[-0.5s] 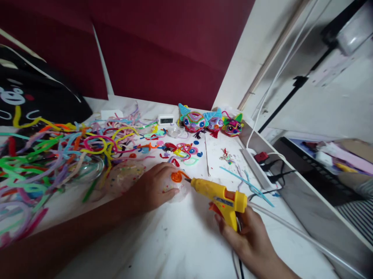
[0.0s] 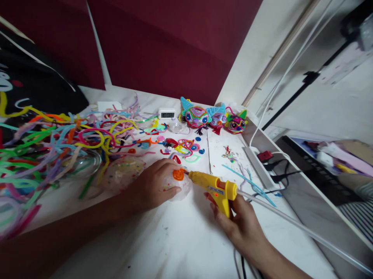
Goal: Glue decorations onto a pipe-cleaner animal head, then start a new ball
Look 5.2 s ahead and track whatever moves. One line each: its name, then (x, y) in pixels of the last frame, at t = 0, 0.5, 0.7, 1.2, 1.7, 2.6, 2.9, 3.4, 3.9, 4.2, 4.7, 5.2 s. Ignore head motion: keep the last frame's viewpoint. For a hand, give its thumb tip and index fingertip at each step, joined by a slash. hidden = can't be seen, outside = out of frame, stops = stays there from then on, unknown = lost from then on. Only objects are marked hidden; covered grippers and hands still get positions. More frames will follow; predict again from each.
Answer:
yellow hot glue gun: (216, 189) (211, 187) (212, 187) (215, 196) (215, 196) (209, 185) (213, 192) (215, 201) (213, 204) (206, 203) (209, 204) (206, 203)
right hand: (214, 205)/(213, 199) (211, 202)/(210, 197) (211, 204)/(209, 200) (214, 213)/(210, 214) (214, 214)/(210, 210) (210, 203)/(206, 199) (212, 211)/(208, 207) (213, 219)/(208, 213) (211, 224)/(208, 219) (207, 221)/(201, 209) (211, 223)/(204, 210) (208, 219)/(201, 206)

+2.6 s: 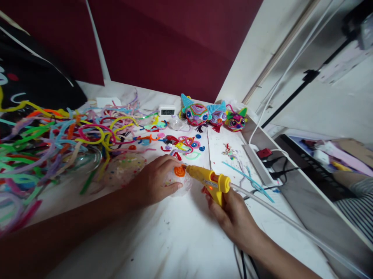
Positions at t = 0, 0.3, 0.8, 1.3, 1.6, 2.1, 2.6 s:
yellow hot glue gun: (210, 181) (214, 187) (215, 196) (214, 199) (208, 197) (210, 199) (208, 197)
right hand: (210, 198)/(206, 194) (212, 206)/(209, 202) (214, 214)/(209, 208) (212, 218)/(208, 213) (208, 215)/(202, 204) (212, 217)/(205, 205) (209, 213)/(202, 201)

